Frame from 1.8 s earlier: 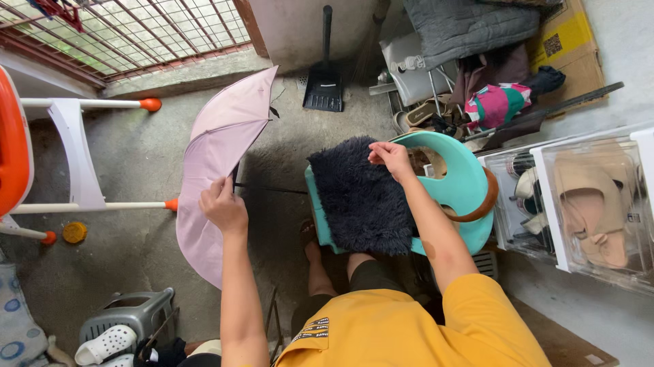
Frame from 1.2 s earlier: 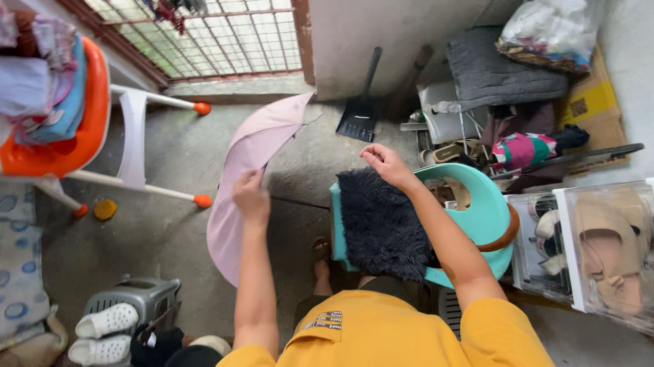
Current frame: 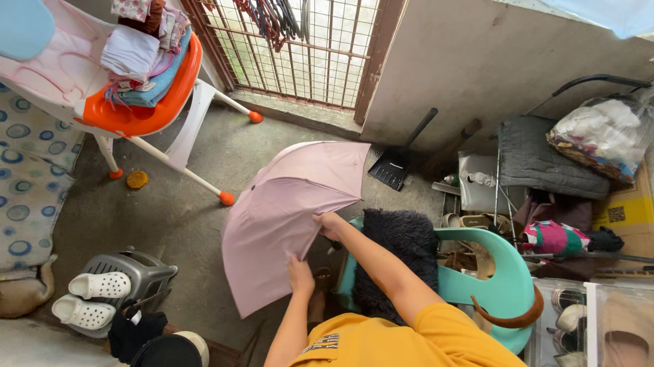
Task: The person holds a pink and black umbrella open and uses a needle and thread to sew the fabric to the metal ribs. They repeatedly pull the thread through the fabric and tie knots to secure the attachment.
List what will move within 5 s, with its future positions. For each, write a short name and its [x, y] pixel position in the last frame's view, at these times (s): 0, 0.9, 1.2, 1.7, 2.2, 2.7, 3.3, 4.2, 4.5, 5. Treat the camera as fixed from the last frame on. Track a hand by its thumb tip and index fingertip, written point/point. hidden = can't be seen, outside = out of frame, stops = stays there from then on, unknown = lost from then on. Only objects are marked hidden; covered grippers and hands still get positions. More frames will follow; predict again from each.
pink and black umbrella: [291, 214] [330, 183] [367, 204] [410, 137] [446, 135] [467, 215] outside outside outside outside
left hand: [309, 266]/[299, 252] [286, 199]/[283, 176] [354, 241]/[336, 219] [379, 244]/[382, 245] [434, 266]/[429, 269] [558, 194]/[503, 81] outside unknown
right hand: [308, 211]/[303, 210] [352, 129]/[346, 132] [420, 117]/[410, 118] [490, 197]/[479, 179] [415, 208]/[439, 205] [426, 228]/[434, 234] outside outside unknown

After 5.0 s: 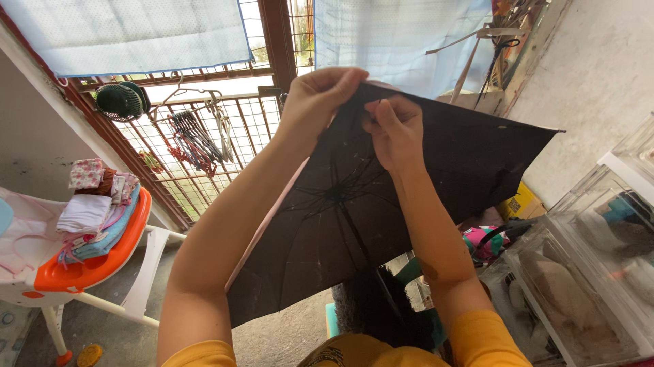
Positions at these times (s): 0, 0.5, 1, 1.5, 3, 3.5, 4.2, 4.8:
pink and black umbrella: [358, 199] [348, 192] [347, 191] [350, 190] [333, 189] [326, 192] [322, 208] [322, 202]
left hand: [357, 81]/[364, 81] [332, 56]/[343, 59] [324, 57]/[334, 62] [325, 57]/[333, 61] [357, 76]/[360, 64] [355, 83]/[362, 68] [326, 121]/[325, 93] [291, 134]/[300, 130]
right hand: [386, 103]/[377, 108] [357, 91]/[351, 97] [349, 90]/[345, 96] [349, 91]/[345, 94] [306, 129]/[317, 125] [298, 122]/[311, 112] [332, 93]/[348, 100] [329, 105]/[338, 104]

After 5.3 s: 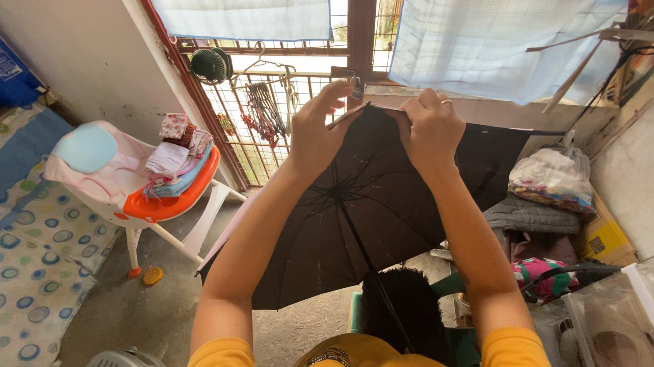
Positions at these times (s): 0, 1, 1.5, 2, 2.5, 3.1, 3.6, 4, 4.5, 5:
pink and black umbrella: [347, 199] [345, 195] [339, 195] [342, 196] [345, 197] [339, 198] [328, 197] [348, 199] [348, 198] [343, 187]
sewing needle with thread: hidden [490, 105] [455, 91] [360, 113] [369, 119] [429, 138] [564, 154] [490, 135] [381, 107] hidden
left hand: [358, 111]/[350, 98] [275, 81]/[290, 80] [268, 102]/[289, 96] [355, 133]/[349, 105] [362, 127]/[360, 107] [329, 88]/[329, 85] [313, 93]/[316, 91] [331, 115]/[342, 121] [355, 109]/[344, 107] [310, 101]/[311, 88]
right hand: [387, 108]/[405, 112] [485, 109]/[502, 95] [470, 76]/[481, 77] [368, 141]/[369, 105] [380, 146]/[376, 109] [447, 145]/[438, 150] [551, 157]/[567, 134] [599, 155]/[591, 157] [382, 99]/[384, 94] [355, 95]/[362, 96]

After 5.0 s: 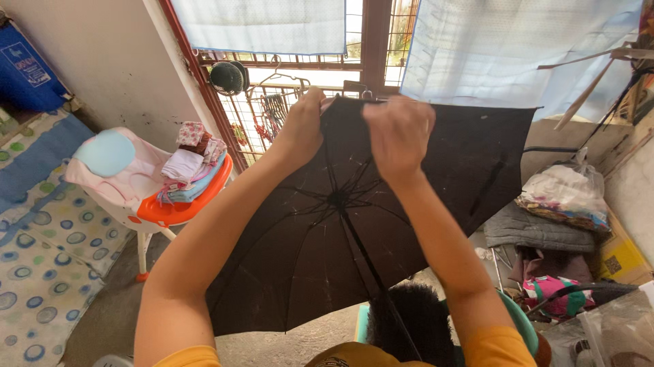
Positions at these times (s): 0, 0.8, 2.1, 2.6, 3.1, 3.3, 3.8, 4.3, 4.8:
pink and black umbrella: [349, 204] [358, 203] [381, 201] [354, 187] [357, 180] [357, 178] [362, 181] [368, 174] [363, 175]
sewing needle with thread: hidden hidden hidden [378, 112] [362, 90] [360, 87] [342, 104] [351, 100] [349, 101]
left hand: [319, 119]/[321, 107] [361, 144]/[360, 116] [332, 158]/[337, 139] [310, 79]/[318, 70] [315, 92]/[318, 80] [326, 100]/[324, 79] [318, 82]/[319, 78] [315, 83]/[319, 65] [337, 86]/[340, 87]
right hand: [363, 115]/[370, 116] [343, 125]/[350, 117] [384, 110]/[395, 99] [374, 109]/[376, 104] [370, 94]/[368, 89] [371, 92]/[370, 87] [345, 107]/[347, 104] [352, 108]/[354, 108] [359, 102]/[358, 103]

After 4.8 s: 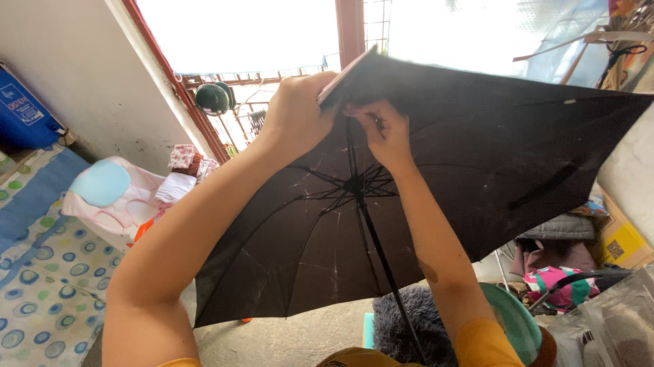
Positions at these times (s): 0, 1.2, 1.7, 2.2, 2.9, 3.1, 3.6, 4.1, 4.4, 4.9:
pink and black umbrella: [370, 186] [377, 193] [389, 221] [363, 225] [379, 231] [379, 221] [380, 210] [382, 209] [385, 204] [374, 227]
left hand: [337, 98]/[341, 98] [359, 100]/[329, 125] [378, 173]/[377, 156] [375, 138]/[379, 131] [360, 136]/[357, 123] [295, 187]/[302, 183] [378, 218]/[377, 200] [379, 150]/[362, 131] [374, 151]/[357, 133] [369, 167]/[353, 151]
right hand: [359, 112]/[358, 113] [363, 113]/[363, 103] [382, 140]/[392, 131] [386, 152]/[394, 146] [372, 152]/[378, 144] [381, 143]/[387, 135] [369, 132]/[378, 125] [388, 137]/[411, 125] [376, 151]/[396, 140] [373, 180]/[379, 155]

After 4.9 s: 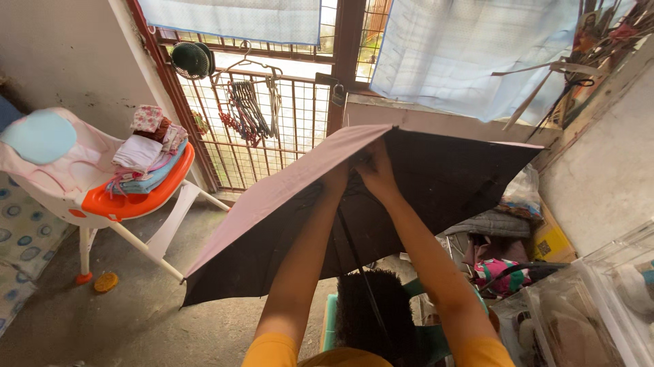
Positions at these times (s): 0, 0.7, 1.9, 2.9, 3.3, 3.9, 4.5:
pink and black umbrella: [349, 204] [327, 229] [329, 199] [334, 194] [335, 191] stops
sewing needle with thread: hidden [361, 152] [343, 111] stops
left hand: [350, 149]/[338, 133] [337, 188]/[326, 172] [322, 156]/[312, 142] [321, 145]/[312, 132] [319, 147]/[312, 135] stops
right hand: [354, 162]/[362, 139] [451, 118]/[439, 130] [352, 108]/[347, 108] [342, 105]/[344, 110] [342, 107]/[344, 111] [344, 99]/[344, 102] [345, 102]/[345, 102]

